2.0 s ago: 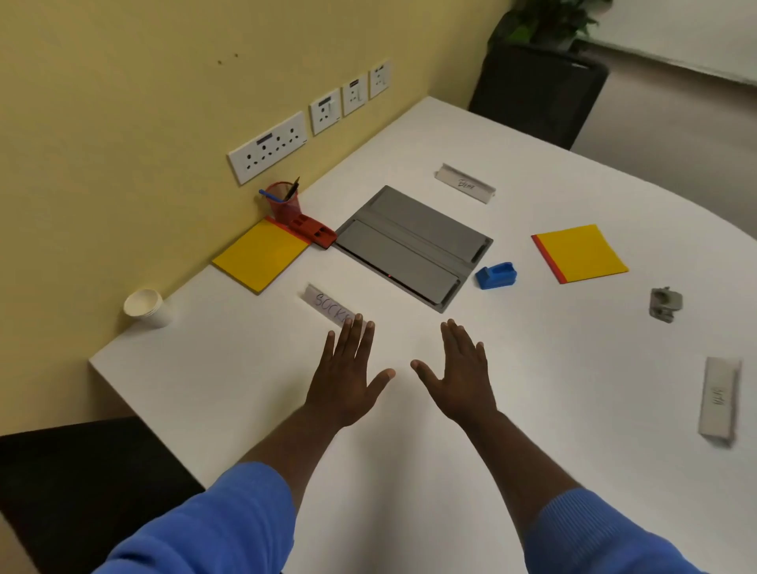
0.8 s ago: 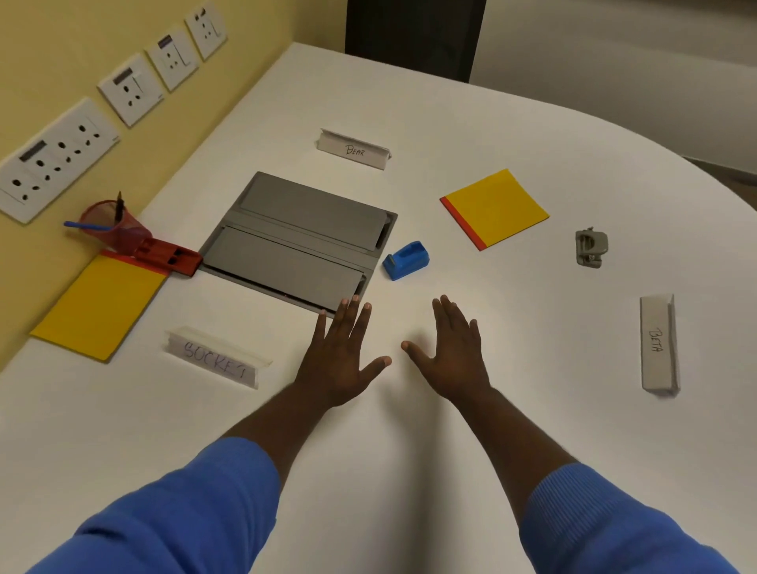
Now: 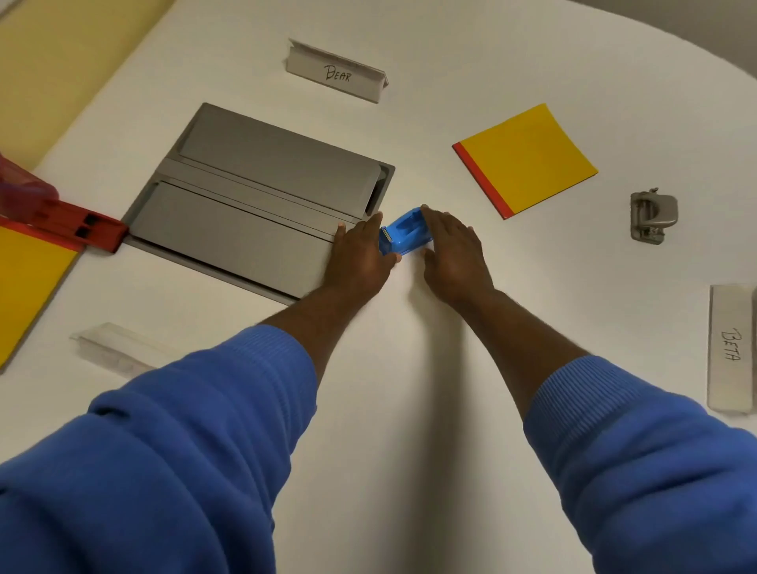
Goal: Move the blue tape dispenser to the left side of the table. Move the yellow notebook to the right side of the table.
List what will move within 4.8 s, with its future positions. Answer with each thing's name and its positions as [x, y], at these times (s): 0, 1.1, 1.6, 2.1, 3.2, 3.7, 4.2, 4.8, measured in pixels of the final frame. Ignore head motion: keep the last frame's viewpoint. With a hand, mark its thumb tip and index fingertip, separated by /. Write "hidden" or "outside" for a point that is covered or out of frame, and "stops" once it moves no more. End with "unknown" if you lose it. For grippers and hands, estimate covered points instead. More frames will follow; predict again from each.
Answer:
blue tape dispenser: [406, 233] [325, 287] [186, 257] [132, 222] [82, 189] [73, 189] [84, 194] [84, 194]
left hand: [397, 253]/[375, 213] [293, 305]/[287, 259] [54, 339]/[32, 297] [44, 387]/[27, 354] [65, 389]/[40, 355] [68, 390]/[41, 354] [71, 391]/[42, 356] [74, 555]/[23, 481]
right hand: [431, 255]/[429, 210] [325, 309]/[327, 265] [189, 279]/[202, 236] [125, 237]/[140, 204] [71, 193]/[93, 173] [62, 197]/[88, 171] [91, 258]/[124, 214] [98, 520]/[160, 405]

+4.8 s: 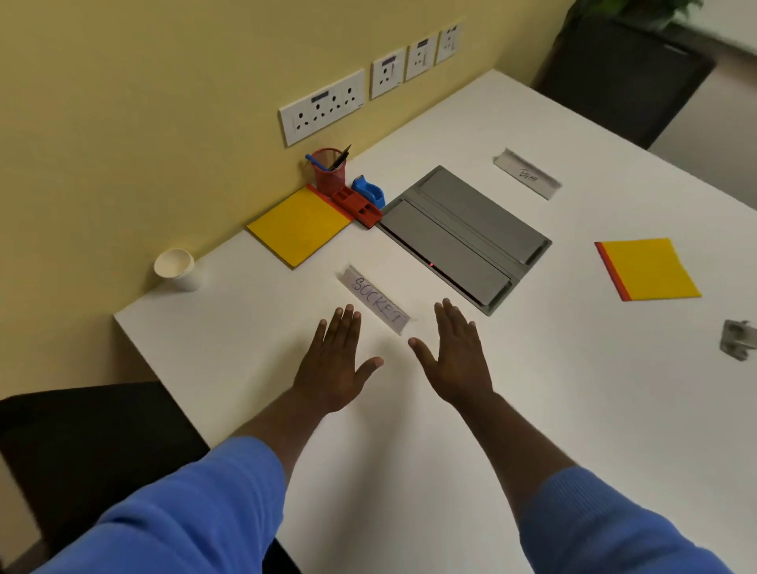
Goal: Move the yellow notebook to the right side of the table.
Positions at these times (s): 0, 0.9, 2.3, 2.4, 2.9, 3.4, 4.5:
left hand: [376, 358]/[352, 316] outside unknown
right hand: [415, 339]/[440, 305] outside unknown

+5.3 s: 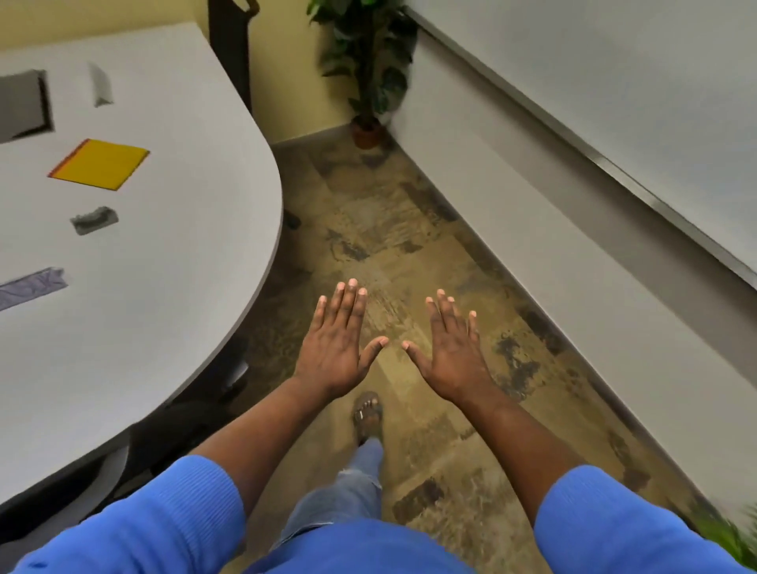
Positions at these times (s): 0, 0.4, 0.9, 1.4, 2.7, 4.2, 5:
yellow notebook with red spine: [101, 163] [101, 163] [101, 163] [101, 163] [101, 163] [111, 160] [117, 130]
left hand: [381, 328]/[357, 283] [369, 191]/[345, 160] [325, 100]/[297, 82] [254, 72]/[221, 65] [117, 121]/[92, 143] [115, 175]/[112, 169] [123, 142]/[118, 142]
right hand: [405, 334]/[430, 291] [379, 195]/[395, 162] [336, 102]/[336, 79] [256, 64]/[244, 42] [124, 122]/[110, 127] [110, 138]/[114, 145] [123, 105]/[116, 107]

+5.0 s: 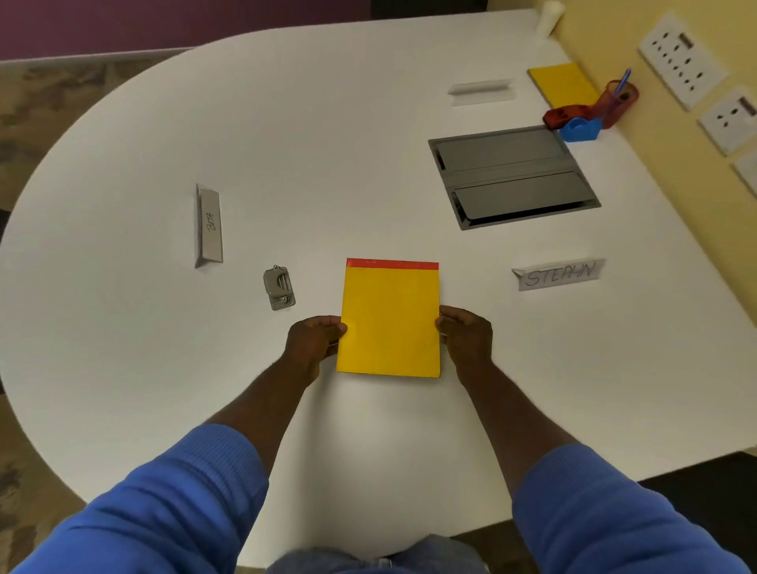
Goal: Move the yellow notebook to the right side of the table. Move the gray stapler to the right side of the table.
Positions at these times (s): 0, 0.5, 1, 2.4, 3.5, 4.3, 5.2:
yellow notebook with red spine: [390, 317] [439, 330] [541, 342] [653, 263] [639, 231] [648, 228] [648, 228]
left hand: [344, 331]/[345, 324] [384, 351]/[386, 344] [513, 380]/[517, 372] [647, 276]/[653, 266] [671, 263]/[640, 232] [725, 329]/[694, 279] [709, 481]/[666, 392]
right hand: [441, 325]/[443, 313] [500, 346]/[499, 330] [628, 358]/[622, 342] [714, 269]/[709, 253] [679, 241]/[684, 226] [729, 318]/[732, 289] [725, 479]/[722, 389]

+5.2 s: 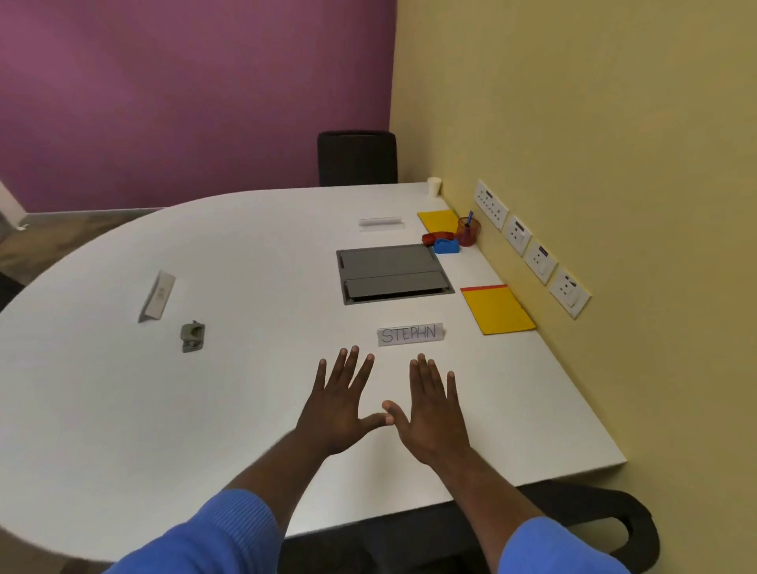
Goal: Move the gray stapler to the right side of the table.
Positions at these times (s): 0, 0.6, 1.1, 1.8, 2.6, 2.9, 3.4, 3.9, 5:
gray metal stapler (hole punch): [193, 336] [193, 336] [193, 336] [193, 336] [197, 335] [196, 331] [203, 329] [261, 345] [425, 358]
left hand: [390, 413]/[366, 353] [289, 390]/[270, 342] [193, 364]/[187, 328] [187, 347]/[183, 318] [196, 338]/[193, 326] [199, 333]/[195, 323] [198, 340]/[205, 316] [250, 355]/[262, 324] [416, 365]/[420, 337]
right hand: [388, 402]/[414, 359] [291, 379]/[323, 345] [202, 356]/[242, 337] [184, 341]/[212, 320] [197, 350]/[204, 327] [195, 348]/[205, 325] [206, 350]/[221, 325] [268, 367]/[272, 330] [435, 379]/[440, 351]

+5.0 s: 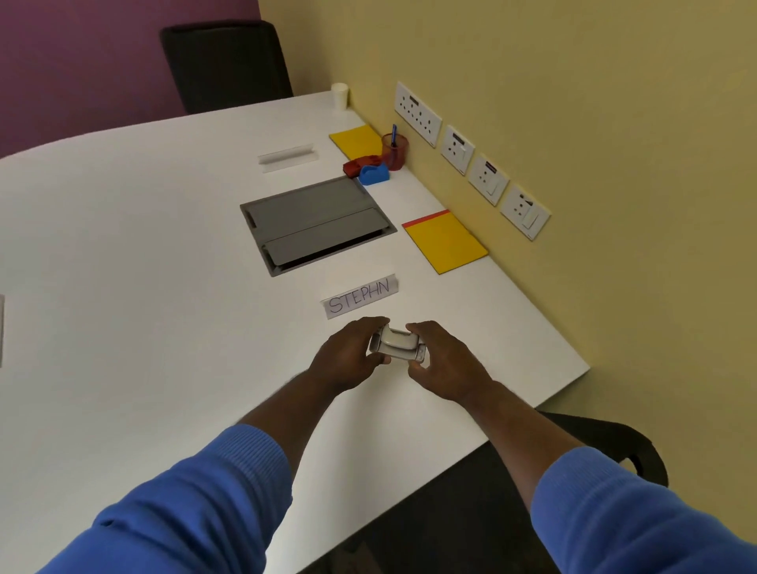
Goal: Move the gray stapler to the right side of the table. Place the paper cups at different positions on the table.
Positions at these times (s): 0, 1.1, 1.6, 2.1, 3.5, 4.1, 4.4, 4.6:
gray metal stapler (hole punch): [399, 343] [438, 235] [409, 211] [400, 208] stops
left hand: [388, 352]/[385, 315] [438, 266]/[418, 251] [433, 265]/[413, 251] [435, 267]/[415, 251] [465, 331]/[441, 303] [419, 434]/[370, 382] outside/[244, 507] outside
right hand: [414, 362]/[411, 326] [439, 249]/[449, 233] [407, 220]/[418, 209] [395, 217]/[410, 207] [468, 322]/[480, 292] [420, 429]/[428, 351] [319, 564]/[333, 437] outside/[197, 563]

